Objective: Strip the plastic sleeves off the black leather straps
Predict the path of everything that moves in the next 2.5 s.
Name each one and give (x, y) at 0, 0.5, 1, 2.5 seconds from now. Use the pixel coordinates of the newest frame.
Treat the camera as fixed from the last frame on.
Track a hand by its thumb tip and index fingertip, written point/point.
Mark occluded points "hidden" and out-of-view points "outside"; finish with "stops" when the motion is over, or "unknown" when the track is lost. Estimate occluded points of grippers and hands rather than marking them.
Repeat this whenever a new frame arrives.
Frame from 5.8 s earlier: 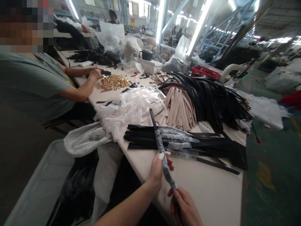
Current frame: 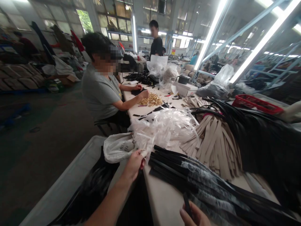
clear plastic sleeve: (148, 148) (161, 166) (159, 173) (159, 171)
left hand: (148, 152)/(148, 156) (168, 190)/(166, 190) (169, 189)/(166, 190) (168, 181)/(170, 184)

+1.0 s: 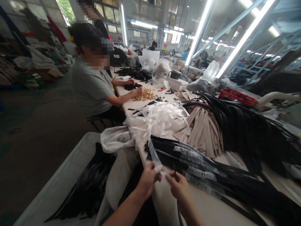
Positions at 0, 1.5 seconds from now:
left hand: (164, 166)/(162, 168) (163, 160)/(164, 163)
right hand: (166, 174)/(167, 179) (167, 174)/(160, 184)

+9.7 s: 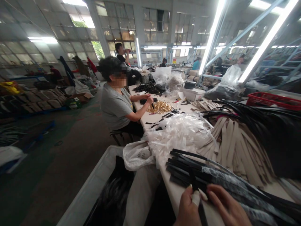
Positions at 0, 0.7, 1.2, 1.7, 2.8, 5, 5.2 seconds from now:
black leather strap: (201, 210) outside (288, 215) (240, 177) (219, 164) hidden hidden
clear plastic sleeve: (203, 220) (204, 217) (274, 221) (228, 172) (219, 162) hidden hidden
left hand: (198, 191)/(200, 192) (208, 190)/(211, 189) outside (204, 171)/(207, 171) (197, 169)/(200, 160) unknown
right hand: (205, 186)/(202, 179) (224, 140)/(219, 142) outside (299, 194)/outside (270, 153)/(271, 159) (223, 173)/(220, 170) (220, 190)/(220, 197)

